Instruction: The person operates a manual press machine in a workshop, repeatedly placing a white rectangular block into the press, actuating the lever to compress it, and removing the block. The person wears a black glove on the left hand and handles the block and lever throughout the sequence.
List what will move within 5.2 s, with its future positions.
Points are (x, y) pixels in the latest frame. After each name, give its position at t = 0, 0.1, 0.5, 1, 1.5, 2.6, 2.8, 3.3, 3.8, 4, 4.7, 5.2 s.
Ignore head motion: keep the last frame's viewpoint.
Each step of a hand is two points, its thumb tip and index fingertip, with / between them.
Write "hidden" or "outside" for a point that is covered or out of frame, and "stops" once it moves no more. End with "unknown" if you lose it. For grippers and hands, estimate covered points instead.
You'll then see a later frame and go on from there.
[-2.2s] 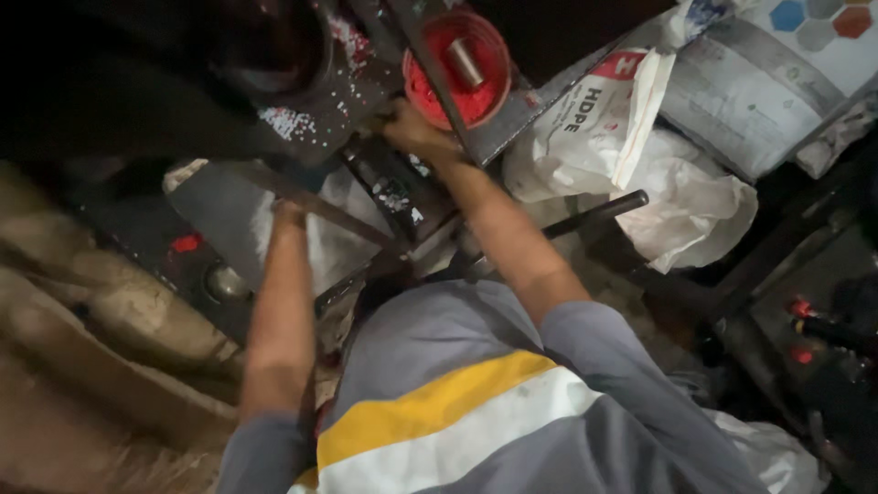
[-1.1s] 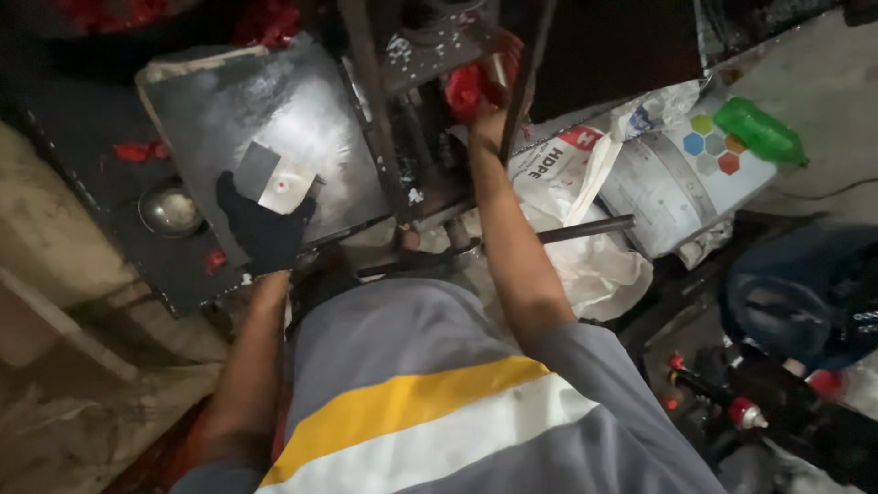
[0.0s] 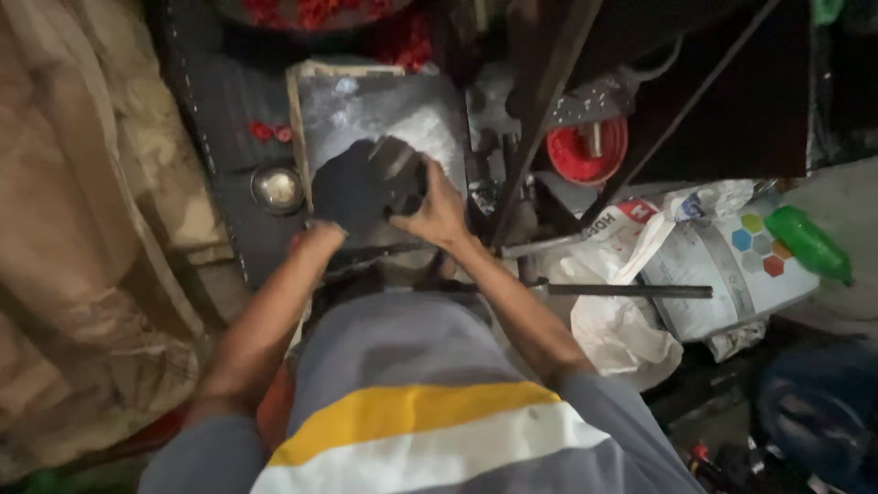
metal mold half with guide pins: (390, 159) (405, 169) (413, 173) (405, 185) (386, 167) (364, 165) (364, 165) (364, 165) (364, 165) (364, 165) (364, 165) (386, 166)
metal mold half with cavity: (407, 187) (420, 186) (423, 189) (417, 200) (401, 188) (422, 210) (425, 213) (424, 208) (427, 206) (420, 209) (419, 193) (438, 215)
left hand: (401, 179)/(370, 151) (416, 198)/(381, 149) (419, 203)/(398, 156) (418, 194)/(388, 146) (387, 163)/(373, 131) (427, 251)/(396, 213) (427, 240)/(401, 206) (432, 232)/(402, 202) (433, 233)/(406, 202) (421, 236)/(398, 208) (338, 196)/(329, 183) (381, 143)/(376, 122)
right hand: (394, 215)/(423, 151) (401, 212)/(432, 157) (391, 214)/(423, 169) (391, 201)/(432, 151) (388, 218)/(428, 155) (432, 225)/(446, 202) (438, 219)/(439, 207) (432, 216)/(439, 205) (428, 220)/(434, 209) (430, 215)/(432, 208) (412, 185)/(421, 160) (428, 238)/(462, 194)

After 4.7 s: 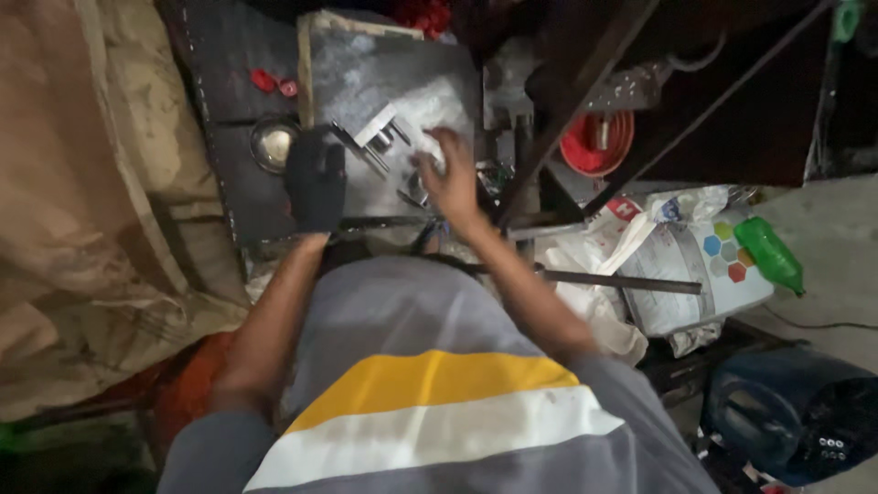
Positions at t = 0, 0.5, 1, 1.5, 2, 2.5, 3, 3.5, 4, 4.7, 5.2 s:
metal mold half with guide pins: (370, 125) (395, 128) (393, 122) (413, 142) (407, 141) (461, 92) (503, 90) stops
metal mold half with cavity: (427, 165) (437, 190) (418, 163) (426, 169) (421, 172) (474, 126) (509, 120) (511, 111) (517, 115) (523, 119) (523, 119)
vise screw handle bar: (551, 274) (551, 274) (551, 274) (551, 274) (551, 274) (551, 274) (551, 274) (551, 274) (551, 274) (526, 314) (538, 308)
left hand: (339, 152)/(331, 136) (395, 103)/(393, 79) (388, 94)/(391, 74) (430, 186)/(399, 110) (430, 194)/(390, 122) (484, 147)/(449, 76) (512, 131)/(499, 81) (510, 123)/(505, 82) (520, 107)/(521, 88) (403, 258)/(407, 249) (451, 294)/(447, 271)
right hand: (421, 155)/(436, 129) (425, 214)/(468, 175) (403, 182)/(446, 135) (427, 217)/(457, 179) (563, 206)/(572, 197) (556, 206)/(562, 196) (552, 199)/(557, 193) (552, 196)/(557, 189) (554, 201)/(562, 194) (529, 279)/(531, 270) (639, 341)/(619, 321)

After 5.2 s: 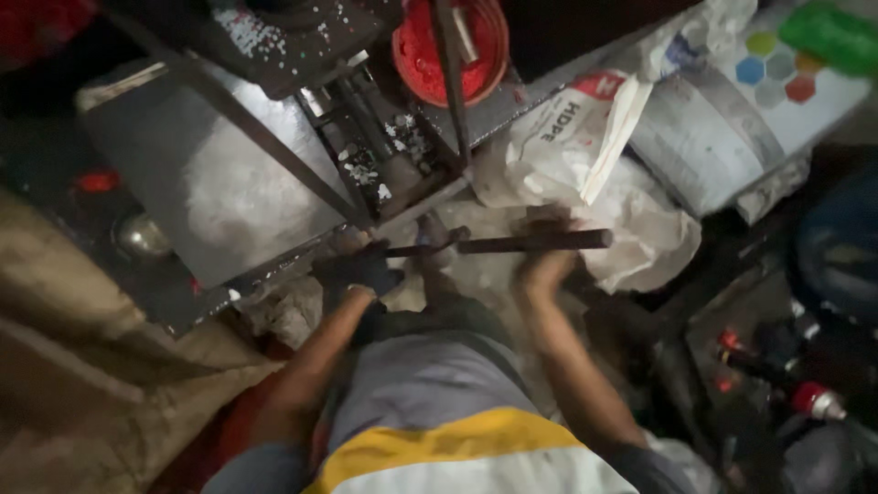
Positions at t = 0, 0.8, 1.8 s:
vise screw handle bar: (473, 246) (443, 229) (443, 233)
left hand: (402, 273)/(391, 252) (331, 296)/(325, 284) (321, 159)/(331, 161)
right hand: (575, 228)/(548, 216) (556, 118)/(574, 128) unknown

